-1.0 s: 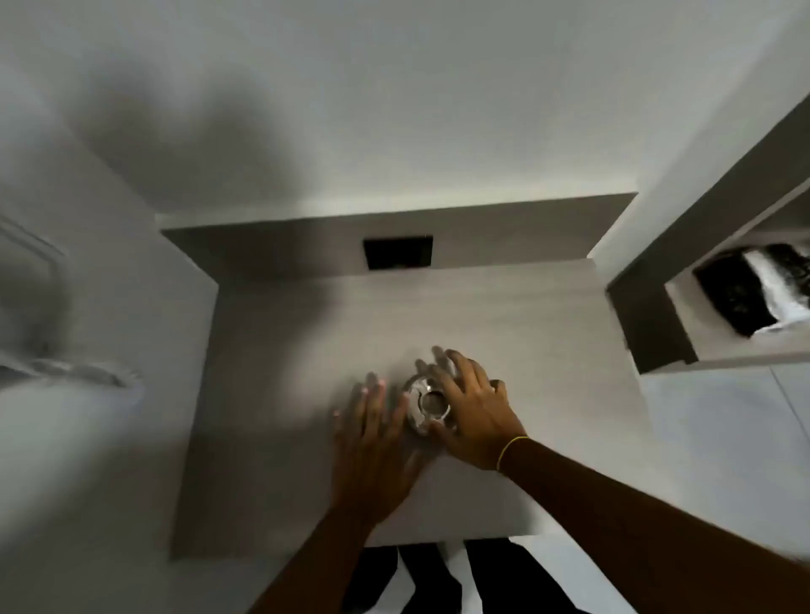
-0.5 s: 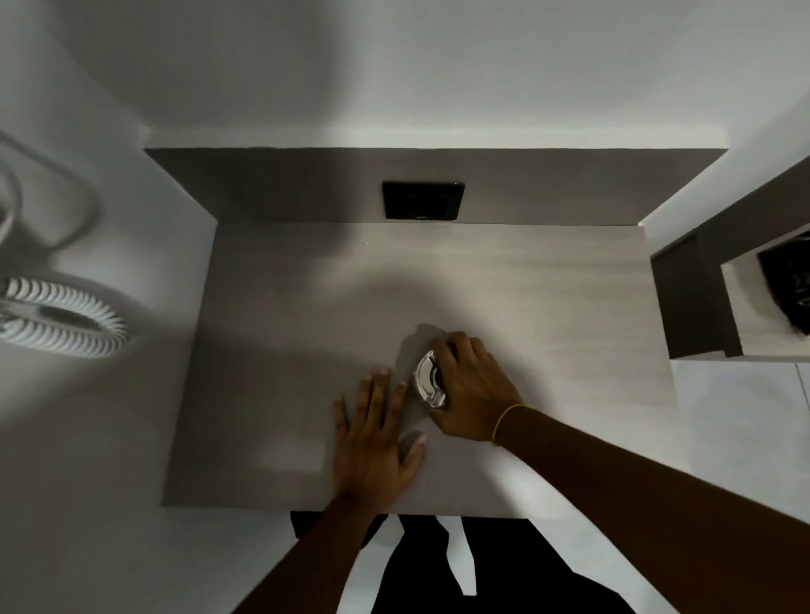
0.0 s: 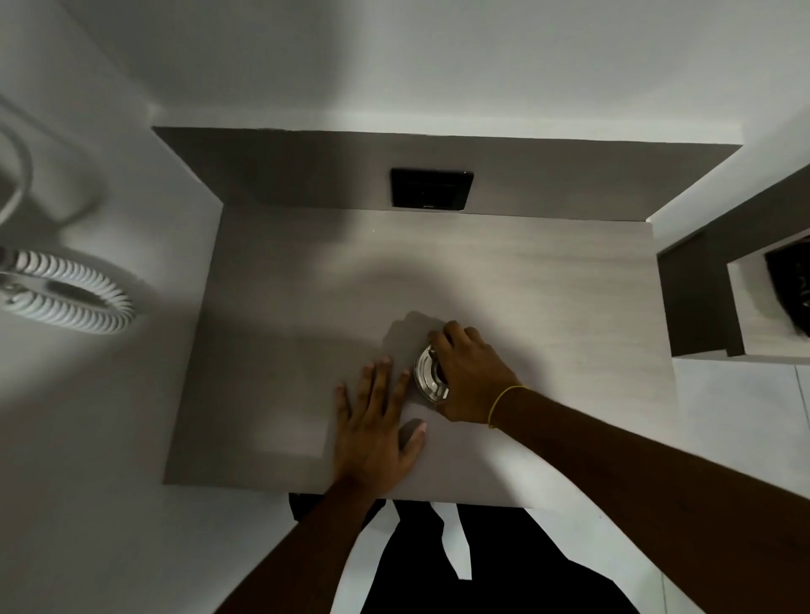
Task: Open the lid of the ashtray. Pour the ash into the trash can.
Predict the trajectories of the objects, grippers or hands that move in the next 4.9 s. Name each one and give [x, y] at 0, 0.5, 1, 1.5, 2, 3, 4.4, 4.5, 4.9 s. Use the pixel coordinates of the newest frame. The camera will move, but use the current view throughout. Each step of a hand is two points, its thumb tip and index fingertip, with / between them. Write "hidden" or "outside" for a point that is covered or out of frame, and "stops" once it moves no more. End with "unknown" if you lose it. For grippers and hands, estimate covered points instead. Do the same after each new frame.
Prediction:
round metal ashtray lid with center hole: [442, 375] [439, 375] [479, 360] [530, 372] stops
round metal ashtray bowl: [439, 377] [439, 377] [439, 377] [439, 377] [439, 377] [387, 424] [324, 494] [324, 491] [330, 485]
left hand: [422, 423]/[399, 370] [422, 423]/[398, 369] [421, 425]/[399, 370] [419, 425]/[396, 371] [418, 424]/[396, 371] [358, 472]/[335, 428] [358, 582]/[333, 560] [360, 581]/[336, 559] [366, 580]/[344, 558]
right hand: [433, 410]/[433, 340] [437, 410]/[428, 340] [463, 398]/[473, 322] [518, 406]/[508, 351] [490, 372]/[498, 333] [404, 435]/[399, 417] [341, 493]/[305, 510] [334, 492]/[318, 490] [336, 483]/[332, 477]

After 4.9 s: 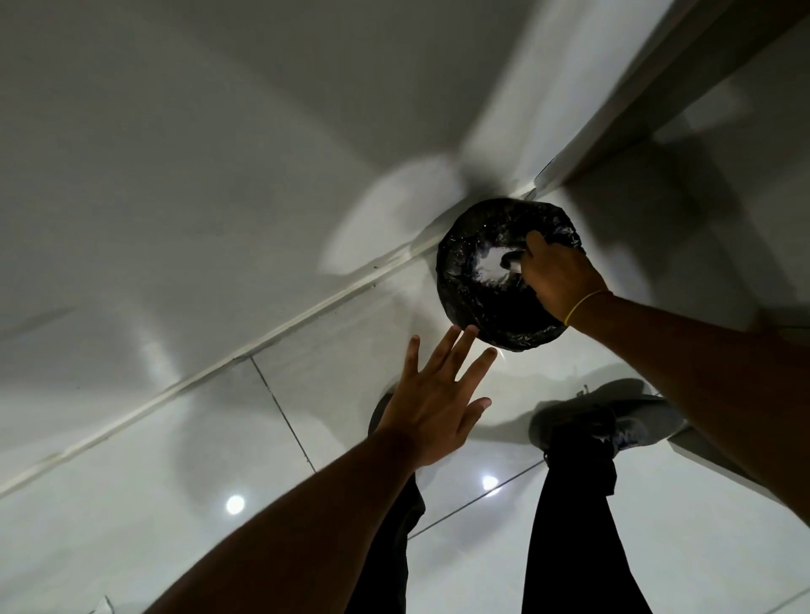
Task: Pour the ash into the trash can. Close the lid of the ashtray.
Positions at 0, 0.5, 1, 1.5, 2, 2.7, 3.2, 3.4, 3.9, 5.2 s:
round metal ashtray bowl: [519, 263] [513, 260] [514, 259] [543, 263] outside outside outside outside outside outside
left hand: [483, 397]/[485, 345] [492, 404]/[497, 353] [494, 405]/[500, 358] [494, 421]/[519, 374] [652, 494]/[717, 357] outside outside outside outside outside
right hand: [543, 269]/[538, 258] [540, 264]/[515, 220] [543, 267]/[530, 236] [567, 282]/[573, 256] outside unknown

